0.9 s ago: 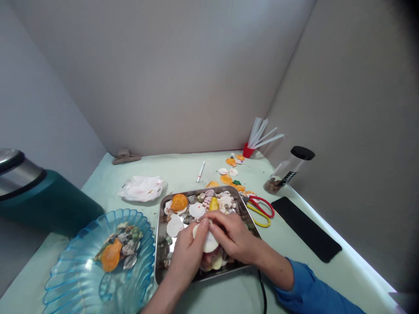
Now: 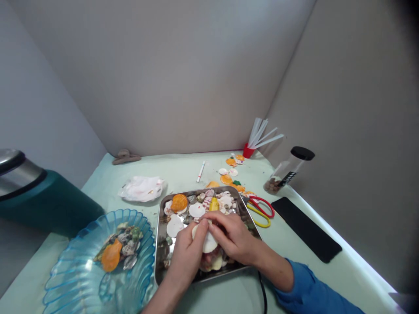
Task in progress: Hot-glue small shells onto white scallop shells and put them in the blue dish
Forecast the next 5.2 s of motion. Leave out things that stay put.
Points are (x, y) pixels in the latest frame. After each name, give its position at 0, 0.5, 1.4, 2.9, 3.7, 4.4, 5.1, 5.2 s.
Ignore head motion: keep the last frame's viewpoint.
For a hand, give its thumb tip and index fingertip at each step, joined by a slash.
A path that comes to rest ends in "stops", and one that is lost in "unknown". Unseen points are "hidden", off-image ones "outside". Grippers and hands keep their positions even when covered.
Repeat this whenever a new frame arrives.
left hand: (209, 220)/(211, 236) (210, 221)/(213, 228) (208, 220)/(212, 235) (209, 220)/(211, 237) (209, 220)/(212, 238) (209, 220)/(212, 239) (209, 220)/(213, 223) (209, 220)/(213, 224)

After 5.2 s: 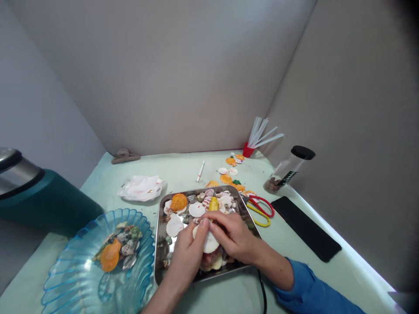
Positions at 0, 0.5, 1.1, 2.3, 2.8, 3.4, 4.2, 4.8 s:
left hand: (209, 219)/(213, 224) (209, 219)/(212, 232) (207, 219)/(213, 230) (211, 221)/(214, 229) (210, 221)/(216, 229) (210, 222)/(215, 228) (211, 224)/(216, 227) (210, 221)/(215, 232)

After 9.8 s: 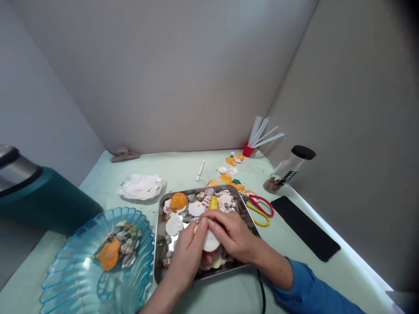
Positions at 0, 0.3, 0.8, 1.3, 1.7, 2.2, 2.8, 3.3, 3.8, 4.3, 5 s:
left hand: (208, 220)/(212, 234) (208, 219)/(212, 232) (207, 218)/(211, 223) (207, 220)/(212, 224) (207, 219)/(211, 222) (208, 217)/(213, 221) (206, 219)/(211, 222) (206, 219)/(211, 221) (208, 220)/(212, 222) (210, 220)/(214, 223) (212, 222)/(216, 221)

